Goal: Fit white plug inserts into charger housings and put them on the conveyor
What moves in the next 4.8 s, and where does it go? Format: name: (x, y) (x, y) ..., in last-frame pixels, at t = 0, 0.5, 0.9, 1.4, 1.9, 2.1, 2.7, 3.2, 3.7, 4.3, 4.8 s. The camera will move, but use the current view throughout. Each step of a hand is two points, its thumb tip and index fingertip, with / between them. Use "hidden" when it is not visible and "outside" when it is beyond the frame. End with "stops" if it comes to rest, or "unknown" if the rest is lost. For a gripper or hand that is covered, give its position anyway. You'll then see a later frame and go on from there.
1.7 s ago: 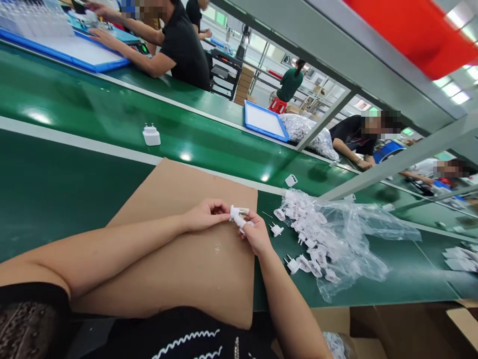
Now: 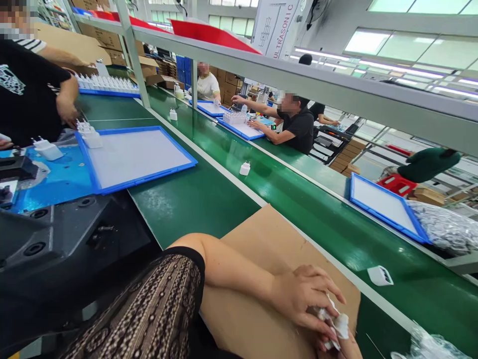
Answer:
white charger housing: (380, 275) (380, 275) (380, 275) (380, 275) (380, 275) (376, 264) (348, 332) (341, 318) (329, 309) (329, 310) (357, 336)
white plug insert: (338, 321) (332, 316) (343, 318) outside outside outside (435, 356) (397, 324) (350, 309) (344, 309) (387, 348)
left hand: (334, 344)/(332, 318) (338, 340)/(333, 332) (330, 349)/(336, 351) (312, 278)/(315, 276) (334, 244)/(347, 234) (336, 247)/(335, 241) (309, 322)/(315, 319) (308, 319)/(313, 315) (313, 323)/(312, 315) (311, 325)/(315, 316) (311, 325)/(310, 307)
right hand: (335, 319)/(328, 321) (337, 319)/(329, 318) (332, 318)/(331, 308) (339, 319)/(338, 306) (316, 321)/(313, 312) (327, 316)/(325, 316) (340, 313)/(339, 307) (337, 312)/(339, 306) (322, 322)/(314, 307) (329, 332)/(315, 314) (320, 330)/(314, 323)

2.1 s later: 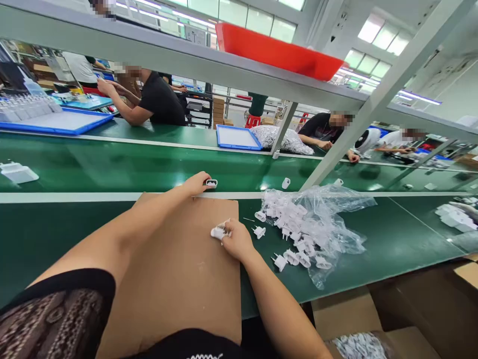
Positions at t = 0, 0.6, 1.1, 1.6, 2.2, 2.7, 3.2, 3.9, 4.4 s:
white charger housing: (211, 183) (191, 241) (189, 236) (172, 240) (164, 242) (164, 245) (172, 199) (137, 181) (137, 181)
white plug insert: (217, 232) (182, 219) (175, 217) (156, 233) (150, 238) (150, 241) (173, 195) (136, 175) (136, 175)
left hand: (212, 188)/(212, 184) (200, 252)/(206, 246) (202, 251)/(205, 245) (203, 250)/(205, 246) (203, 253)/(207, 244) (205, 252)/(205, 241) (194, 198)/(192, 197) (198, 182)/(192, 168) (229, 188)/(228, 181)
right hand: (219, 235)/(218, 235) (222, 227)/(223, 223) (216, 229)/(219, 223) (209, 243)/(203, 240) (215, 244)/(205, 243) (213, 249)/(208, 249) (259, 239)/(258, 228) (218, 237)/(216, 227) (215, 239)/(214, 234)

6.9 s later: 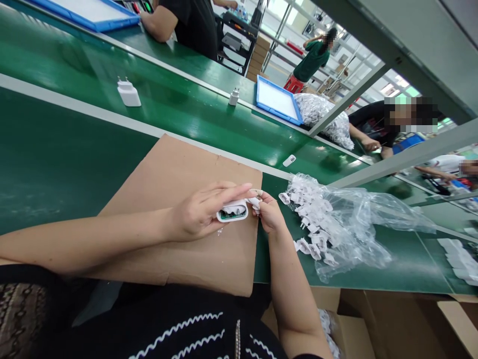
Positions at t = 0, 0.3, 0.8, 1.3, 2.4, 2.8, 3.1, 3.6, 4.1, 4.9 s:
white charger housing: (232, 210) (231, 210) (228, 197) (224, 193) (230, 203) (228, 206) (230, 196) (235, 187) (233, 187) (230, 201)
white plug insert: (254, 201) (254, 202) (252, 197) (252, 199) (252, 199) (252, 200) (250, 200) (254, 204) (254, 205) (244, 199)
left hand: (232, 214)/(254, 185) (230, 213)/(251, 183) (234, 182)/(249, 183) (228, 180)/(244, 179) (230, 207)/(247, 178) (231, 208)/(249, 178) (230, 212)/(243, 175) (225, 168)/(250, 175) (226, 167)/(252, 177) (236, 216)/(235, 199)

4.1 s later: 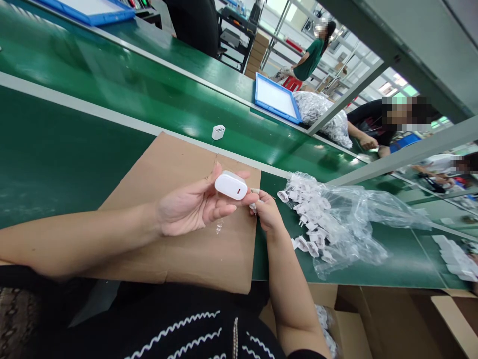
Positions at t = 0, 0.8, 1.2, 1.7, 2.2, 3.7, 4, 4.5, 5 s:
white charger housing: (231, 185) (229, 199) (229, 200) (229, 201) (227, 202) (196, 121) stops
white charger housing: (218, 132) (218, 132) (218, 132) (218, 132) (218, 132) (143, 97) (214, 183) (237, 204) (231, 194)
white plug insert: (252, 203) (243, 197) (234, 199) (238, 198) (232, 200) (197, 113) stops
white plug insert: hidden (258, 205) (251, 207) (253, 207) (244, 209) (245, 192) (242, 196) (244, 197) (240, 194)
left hand: (224, 165)/(250, 175) (234, 215)/(233, 197) (237, 212)/(230, 203) (237, 212)/(230, 203) (236, 212)/(229, 204) (158, 99)/(143, 88) (214, 177)/(217, 173) (231, 211)/(231, 201) (233, 210)/(231, 203)
right hand: (248, 202)/(245, 194) (242, 199)/(244, 191) (237, 201)/(237, 193) (241, 199)/(241, 192) (238, 206)/(232, 200) (240, 198)/(245, 186) (239, 198)/(243, 190) (248, 202)/(243, 191) (248, 201)/(243, 193)

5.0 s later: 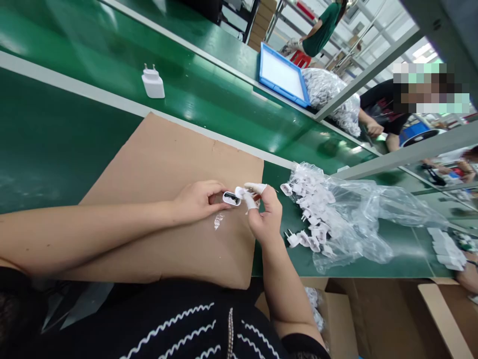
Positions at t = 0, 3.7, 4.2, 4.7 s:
clear plastic bag of plug inserts: (344, 212) (363, 169) (367, 170) (380, 173)
right hand: (250, 197)/(245, 187) (460, 166)/(464, 156) (477, 172)/(477, 165) outside

